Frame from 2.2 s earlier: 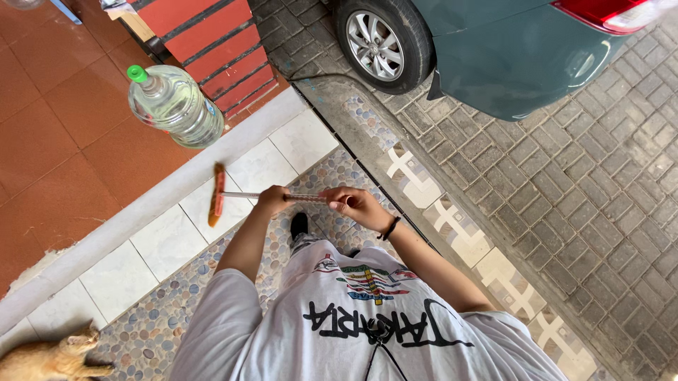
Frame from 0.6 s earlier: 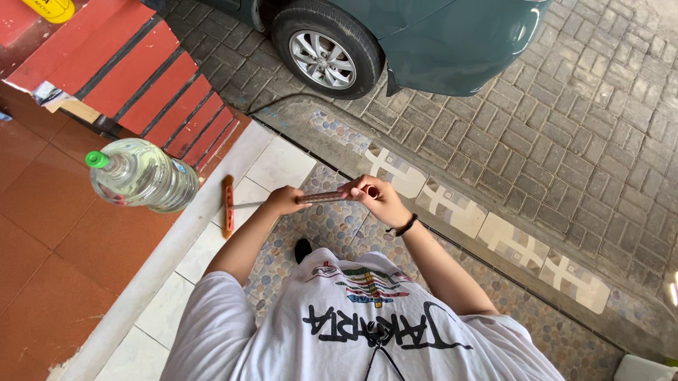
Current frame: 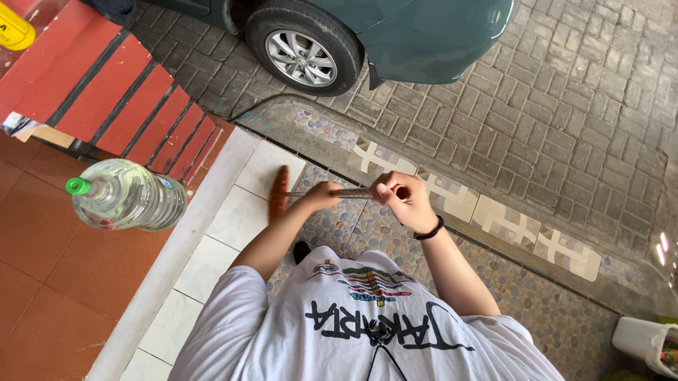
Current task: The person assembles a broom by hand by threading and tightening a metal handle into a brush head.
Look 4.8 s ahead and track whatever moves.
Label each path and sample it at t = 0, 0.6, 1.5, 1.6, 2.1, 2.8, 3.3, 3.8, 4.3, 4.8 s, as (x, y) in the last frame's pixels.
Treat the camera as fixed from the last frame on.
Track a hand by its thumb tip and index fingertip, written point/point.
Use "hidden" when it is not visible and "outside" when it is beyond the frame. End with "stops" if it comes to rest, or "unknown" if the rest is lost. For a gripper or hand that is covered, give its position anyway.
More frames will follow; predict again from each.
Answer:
broom with metal handle and orange brush head: (344, 194) (382, 209) (319, 208) (326, 207) (337, 193) (312, 187) (363, 186) (397, 178) (350, 131) (370, 131)
left hand: (343, 197)/(339, 198) (391, 219)/(388, 216) (325, 214)/(325, 212) (334, 212)/(335, 210) (358, 201)/(358, 198) (314, 197)/(313, 195) (363, 193)/(366, 191) (394, 189)/(398, 178) (343, 140)/(338, 139) (367, 130)/(366, 129)
right hand: (380, 186)/(387, 197) (365, 251)/(382, 252) (348, 205)/(355, 218) (341, 209)/(350, 220) (292, 223)/(311, 224) (365, 168)/(367, 180) (379, 186)/(386, 195) (448, 175)/(454, 191) (399, 120)/(397, 128) (415, 113)/(416, 125)

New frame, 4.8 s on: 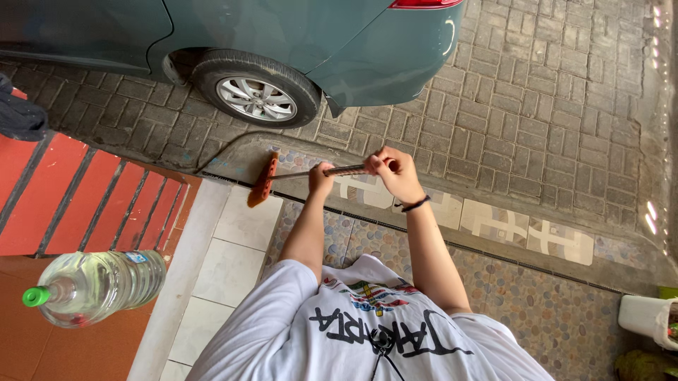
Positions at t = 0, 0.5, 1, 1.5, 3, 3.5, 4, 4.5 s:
broom with metal handle and orange brush head: (337, 171) (400, 197) (400, 222) (321, 196) (352, 208) (303, 185) (344, 198) (357, 206)
left hand: (335, 164)/(334, 162) (403, 199)/(401, 198) (394, 225)/(384, 220) (314, 198)/(309, 194) (348, 209)/(338, 206) (302, 193)/(295, 188) (348, 212)/(344, 208) (369, 221)/(367, 217)
right hand: (374, 156)/(378, 167) (436, 183)/(440, 199) (478, 238)/(480, 257) (362, 207)/(361, 208) (428, 223)/(426, 227) (338, 191)/(336, 197) (368, 190)/(375, 208) (332, 220)/(347, 231)

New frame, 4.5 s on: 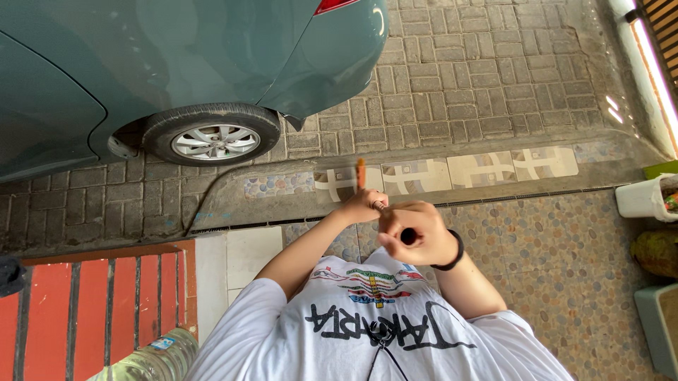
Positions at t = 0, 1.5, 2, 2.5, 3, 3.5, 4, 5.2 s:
broom with metal handle and orange brush head: (379, 205) (335, 179) (376, 168) (357, 158) (370, 162) (423, 148) (436, 152) (409, 140)
left hand: (385, 211)/(382, 208) (340, 190)/(343, 188) (387, 180)/(385, 176) (353, 173)/(346, 168) (367, 179)/(359, 177) (417, 183)/(417, 178) (430, 175)/(421, 169) (411, 170)/(416, 165)
right hand: (381, 236)/(399, 240) (328, 176)/(339, 184) (358, 186)/(374, 181) (428, 125)/(428, 127) (416, 131)/(420, 138) (395, 164)/(410, 159) (504, 131)/(509, 139) (404, 137)/(416, 139)

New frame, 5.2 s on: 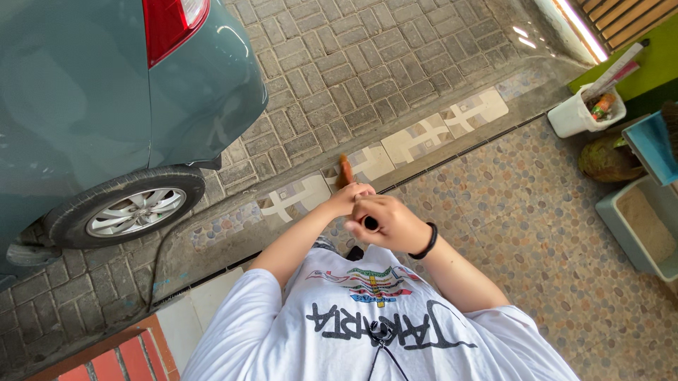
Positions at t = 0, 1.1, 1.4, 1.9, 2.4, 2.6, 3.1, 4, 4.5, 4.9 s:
broom with metal handle and orange brush head: (355, 194) (311, 152) (325, 135) (335, 108) (321, 110) (310, 120) (343, 122) (412, 98) (362, 117) (383, 115)
left hand: (369, 203)/(371, 196) (313, 171)/(316, 166) (332, 157)/(338, 154) (355, 131)/(358, 127) (328, 141)/(330, 135) (313, 147)/(316, 139) (340, 149)/(354, 136) (406, 122)/(408, 117) (351, 139)/(347, 135) (371, 138)/(378, 133)
right hand: (350, 228)/(362, 223) (343, 111)/(345, 122) (327, 103)/(334, 114) (278, 102)/(294, 100) (363, 61)/(362, 72) (360, 71)/(355, 85) (363, 81)/(368, 99) (432, 75)/(438, 82) (427, 76)/(422, 83) (422, 74)/(423, 85)

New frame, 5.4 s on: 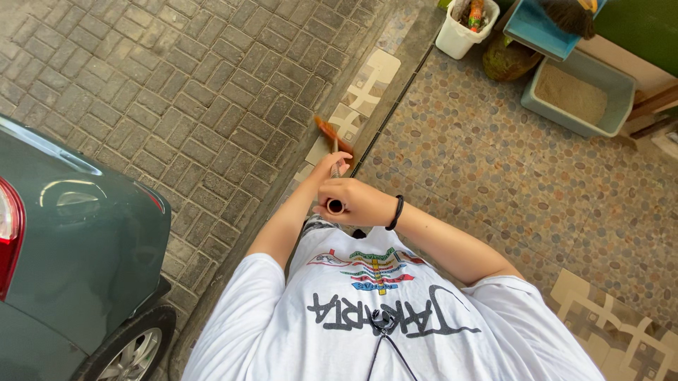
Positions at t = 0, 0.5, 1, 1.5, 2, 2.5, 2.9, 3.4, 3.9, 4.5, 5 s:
broom with metal handle and orange brush head: (336, 171) (335, 165) (301, 181) (297, 151) (291, 137) (281, 156) (295, 154) (300, 140) (296, 134) (297, 138) (318, 112)
left hand: (348, 166)/(351, 156) (341, 167)/(341, 160) (304, 193)/(307, 188) (317, 161)/(321, 153) (317, 144)/(315, 136) (293, 175)/(296, 170) (305, 168)/(310, 161) (326, 148)/(328, 142) (305, 157)/(308, 153) (311, 159)/(316, 155) (338, 117)/(340, 114)
right hand: (317, 213)/(331, 206) (343, 177)/(355, 177) (317, 150)/(322, 157) (273, 165)/(285, 163) (256, 159)/(269, 154) (298, 108)/(303, 117) (288, 130)/(295, 139) (251, 173)/(265, 163) (312, 85)/(320, 98) (282, 109)/(290, 118) (281, 143)/(296, 134)

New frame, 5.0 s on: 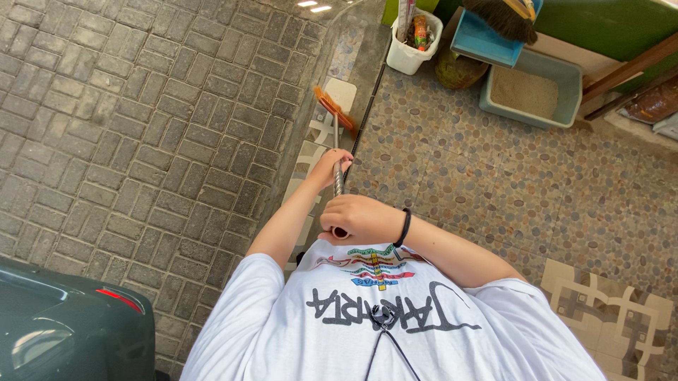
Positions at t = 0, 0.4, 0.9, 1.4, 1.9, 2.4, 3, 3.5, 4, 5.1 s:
broom with metal handle and orange brush head: (338, 176) (363, 140) (360, 145) (349, 146) (385, 124) (390, 154) (385, 150) (375, 141) (335, 142) (313, 90)
left hand: (349, 163)/(349, 159) (361, 146)/(362, 138) (360, 159)/(362, 150) (358, 140)/(357, 133) (383, 129)/(382, 120) (381, 166)/(377, 157) (383, 147)/(380, 139) (375, 136)/(369, 126) (332, 157)/(335, 142) (334, 100)/(332, 93)
right hand: (323, 241)/(338, 230) (410, 114)/(411, 112) (377, 94)/(382, 104) (343, 191)/(354, 183) (417, 137)/(427, 131) (445, 85)/(452, 99) (403, 186)/(417, 181) (393, 183)/(406, 177) (392, 85)/(396, 98) (287, 113)/(303, 109)

